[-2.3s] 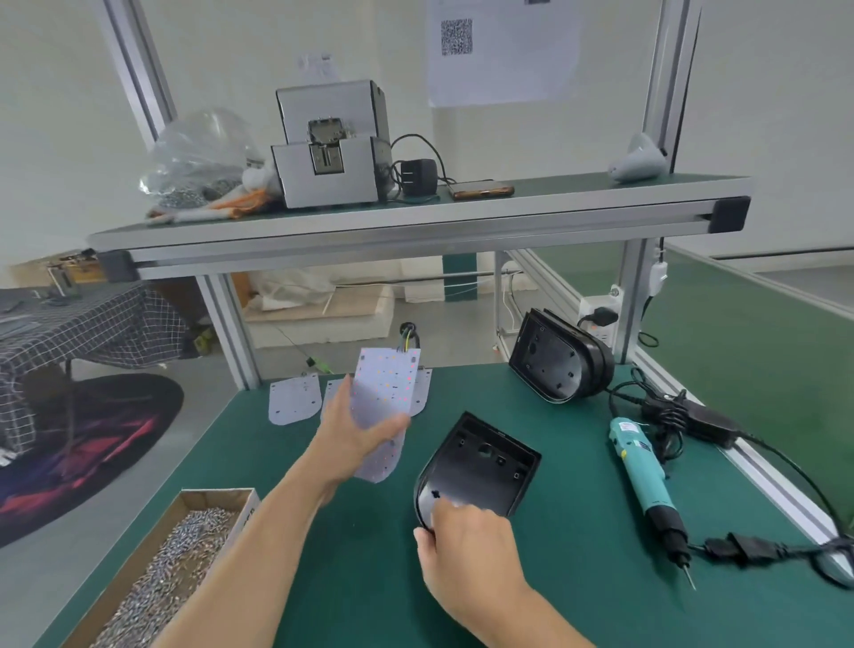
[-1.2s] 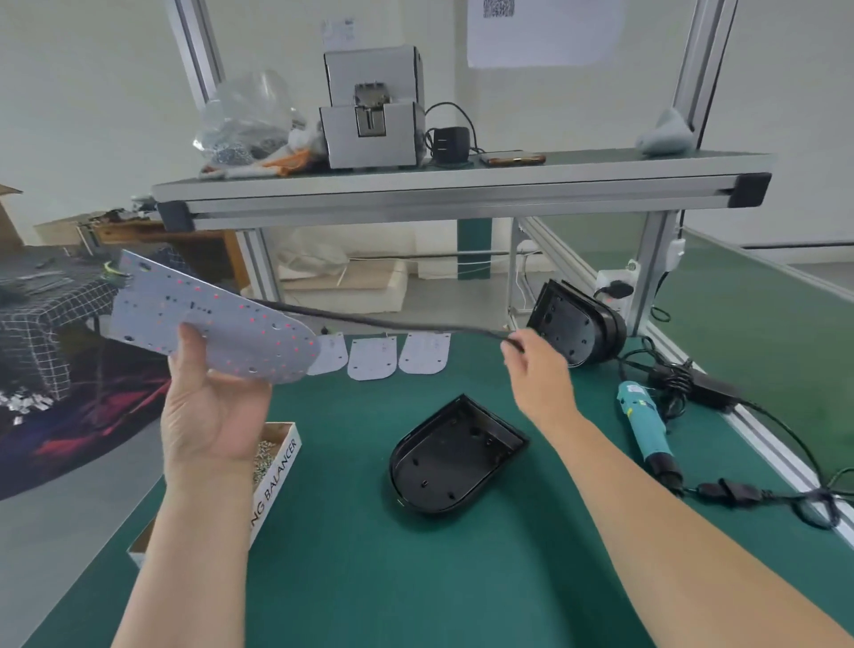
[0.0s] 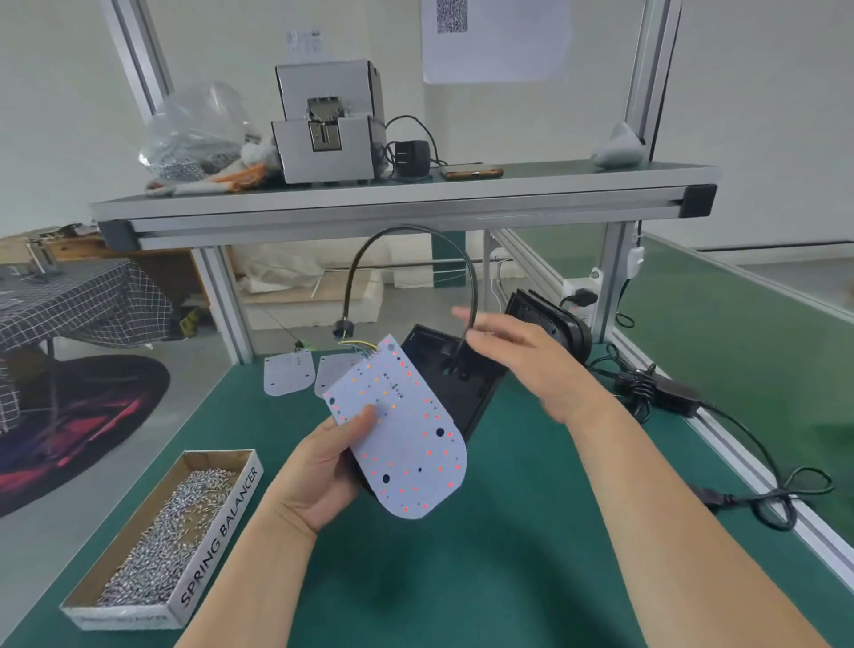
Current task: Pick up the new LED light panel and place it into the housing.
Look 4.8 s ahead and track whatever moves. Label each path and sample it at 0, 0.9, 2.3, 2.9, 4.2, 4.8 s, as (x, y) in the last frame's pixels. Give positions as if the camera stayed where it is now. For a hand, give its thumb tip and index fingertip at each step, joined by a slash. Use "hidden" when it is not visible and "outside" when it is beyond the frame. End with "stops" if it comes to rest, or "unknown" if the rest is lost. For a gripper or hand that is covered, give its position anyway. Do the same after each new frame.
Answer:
white LED panel with black cable: (400, 429) (386, 496) (418, 488) (439, 492) (430, 498) (436, 459)
black plastic lamp housing: (438, 395) (450, 459) (437, 418) (455, 416) (478, 457) (458, 407)
left hand: (377, 409)/(396, 396) (373, 469)/(391, 464) (418, 470)/(430, 458) (440, 475)/(459, 456) (428, 467)/(443, 449) (429, 423)/(441, 406)
right hand: (468, 328)/(453, 329) (497, 333)/(478, 333) (475, 384)/(466, 378) (474, 386)/(486, 380) (445, 365)/(481, 407) (456, 419)/(452, 428)

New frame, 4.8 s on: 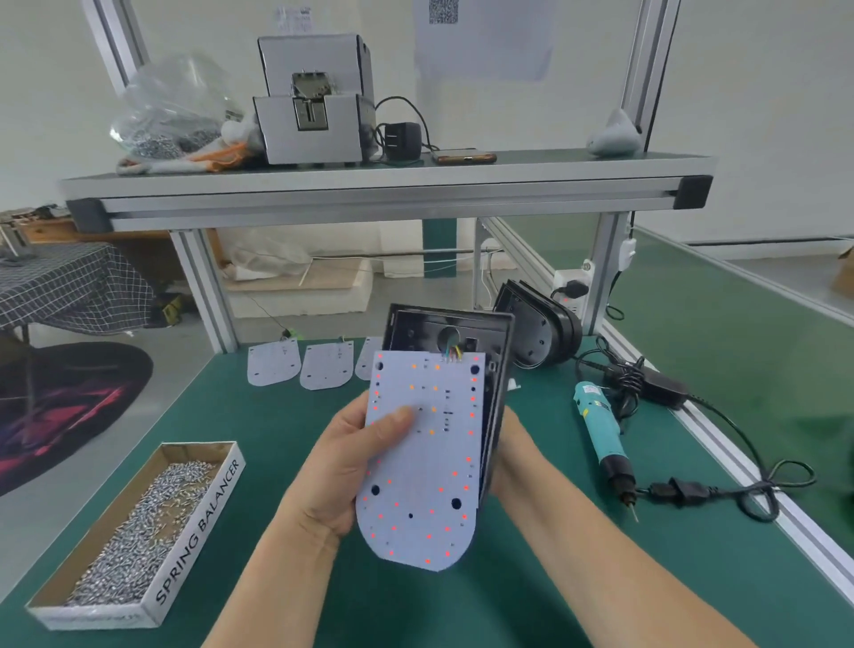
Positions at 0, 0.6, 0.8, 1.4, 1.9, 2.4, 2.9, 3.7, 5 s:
white LED panel with black cable: (423, 454) (435, 437) (433, 409) (417, 479) (407, 503) (440, 524) (414, 506) (402, 497) hidden
black plastic lamp housing: (447, 401) (439, 406) (437, 448) (417, 479) (407, 504) (444, 523) (415, 506) (394, 498) (362, 519)
left hand: (416, 418)/(429, 400) (419, 411)/(430, 390) (396, 401)/(390, 352) (405, 448)/(395, 408) (396, 451)/(399, 406) (416, 442)/(424, 424) (402, 428)/(404, 415) (381, 437)/(368, 426) (397, 442)/(391, 447)
right hand: (445, 412)/(441, 422) (458, 386)/(474, 395) (474, 358)/(476, 369) (441, 423)/(455, 380) (439, 457)/(427, 468) (481, 501)/(439, 489) (468, 431)/(428, 436) (437, 476)/(418, 434) (428, 425)/(441, 460)

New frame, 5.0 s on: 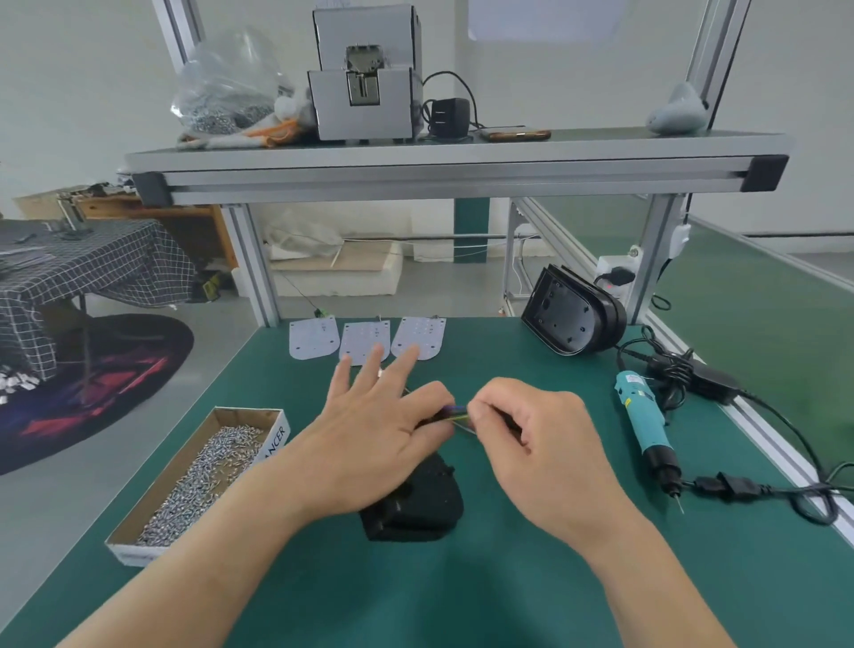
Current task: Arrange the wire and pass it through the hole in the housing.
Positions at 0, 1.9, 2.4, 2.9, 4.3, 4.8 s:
white LED panel with black cable: hidden hidden hidden (427, 461) (479, 497) (479, 497)
black plastic lamp housing: (411, 488) (405, 433) (408, 423) (440, 447) (463, 492) (464, 492)
right hand: (479, 401)/(490, 436) (458, 380)/(445, 363) (464, 380)/(461, 347) (472, 397)/(467, 387) (488, 450)/(491, 444) (486, 448)/(491, 442)

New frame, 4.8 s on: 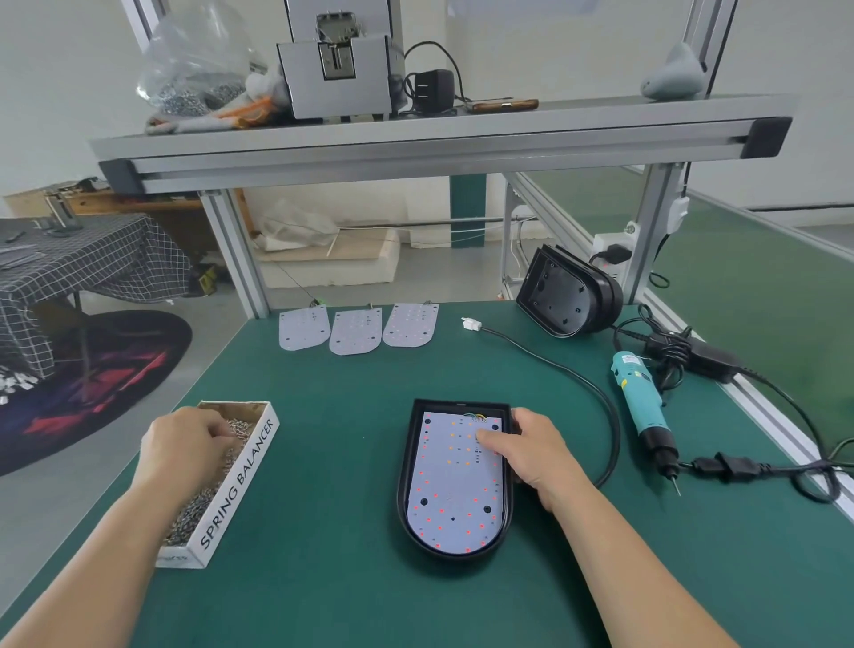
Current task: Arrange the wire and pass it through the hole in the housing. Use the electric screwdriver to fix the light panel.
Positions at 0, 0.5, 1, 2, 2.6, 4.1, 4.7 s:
teal electric screwdriver: (645, 410) (645, 410) (645, 410) (643, 338) (639, 315) (625, 320) (630, 312)
small silver screws: hidden (227, 426) (479, 423) (498, 428) (482, 436) (495, 420) hidden
left hand: (226, 441)/(233, 448) (223, 430)/(224, 441) (484, 415)/(492, 413) (497, 430)/(515, 415) (493, 417)/(498, 423) (497, 422)/(506, 417) (465, 416)/(469, 416)
right hand: (480, 435)/(485, 429) (479, 432)/(484, 427) (477, 419)/(502, 437) (604, 325)/(613, 306) (597, 280)/(603, 304) (584, 291)/(589, 312) (589, 285)/(597, 305)

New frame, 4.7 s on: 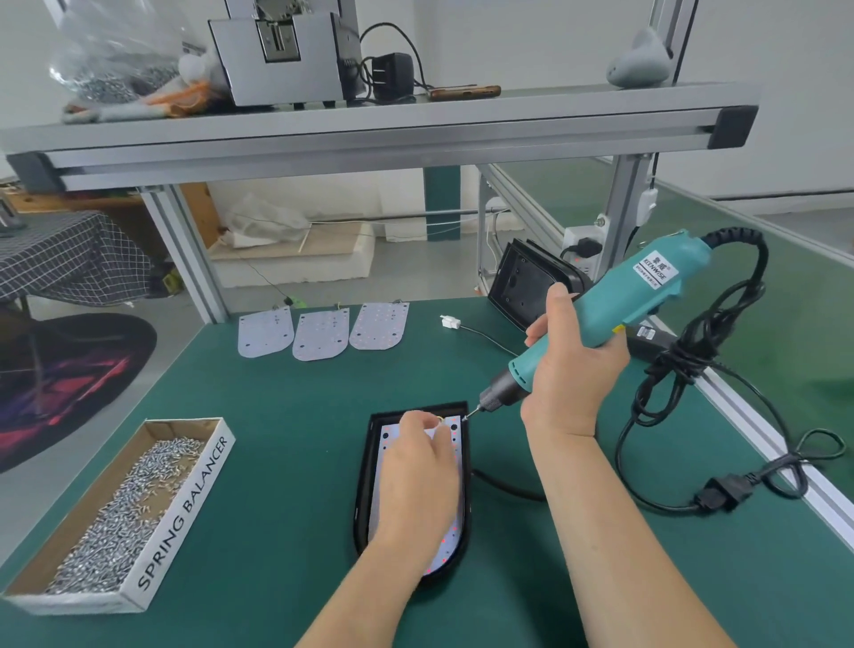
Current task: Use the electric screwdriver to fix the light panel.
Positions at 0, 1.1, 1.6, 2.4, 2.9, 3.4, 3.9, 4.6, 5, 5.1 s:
teal electric screwdriver: (598, 317) (526, 335) (522, 339) (610, 373) (581, 386) (594, 389) (592, 386) (505, 390) (491, 404) (486, 404)
small silver screws: hidden hidden hidden (436, 463) (415, 475) (425, 477) (433, 477) hidden hidden hidden
left hand: (432, 426)/(437, 426) (454, 452)/(443, 430) (454, 457)/(443, 437) (406, 481)/(418, 465) (402, 457)/(419, 475) (419, 492)/(430, 478) (425, 492)/(426, 479) (425, 476)/(389, 483) (426, 481)/(410, 474) (425, 480)/(409, 473)
right hand: (556, 286)/(565, 308) (486, 320)/(501, 343) (477, 329)/(492, 353) (588, 320)/(575, 347) (560, 330)/(547, 359) (571, 336)/(559, 363) (567, 338)/(556, 362) (466, 362)/(470, 395) (452, 378)/(462, 406) (448, 379)/(461, 409)

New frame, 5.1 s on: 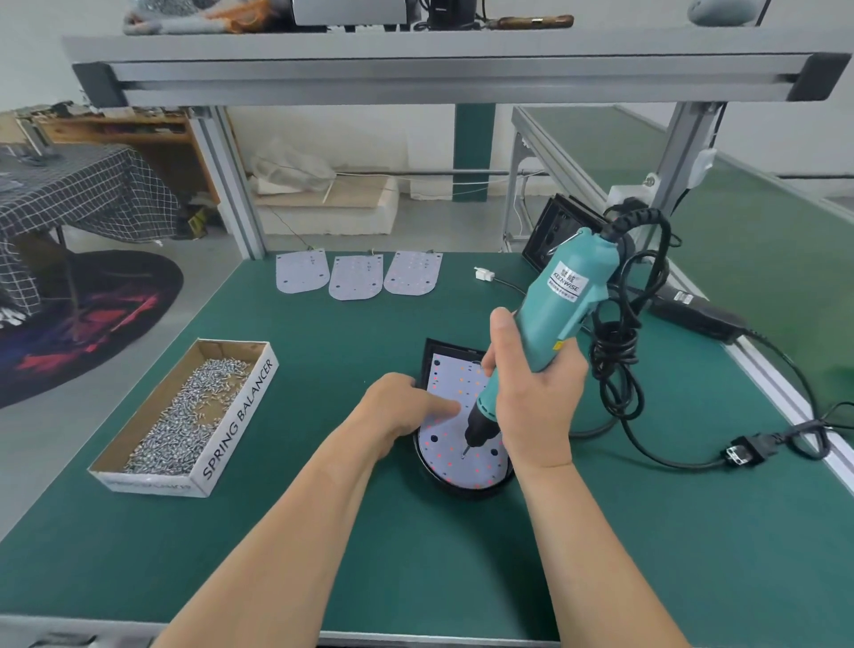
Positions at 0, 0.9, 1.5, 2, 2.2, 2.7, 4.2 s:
teal electric screwdriver: (543, 330) (619, 310) (642, 294) (638, 293) (640, 293) (641, 291) (627, 300)
small silver screws: hidden hidden (431, 382) (449, 380) (452, 379) (458, 378) (466, 386)
left hand: (461, 410)/(442, 407) (396, 373)/(386, 390) (438, 361)/(432, 392) (449, 392)/(453, 385) (454, 385)/(457, 386) (461, 389)/(466, 387) (460, 391)/(461, 399)
right hand: (502, 309)/(508, 342) (581, 273)/(575, 302) (629, 245)/(605, 275) (623, 246)/(601, 272) (623, 244)/(603, 271) (619, 245)/(600, 273) (608, 255)/(594, 277)

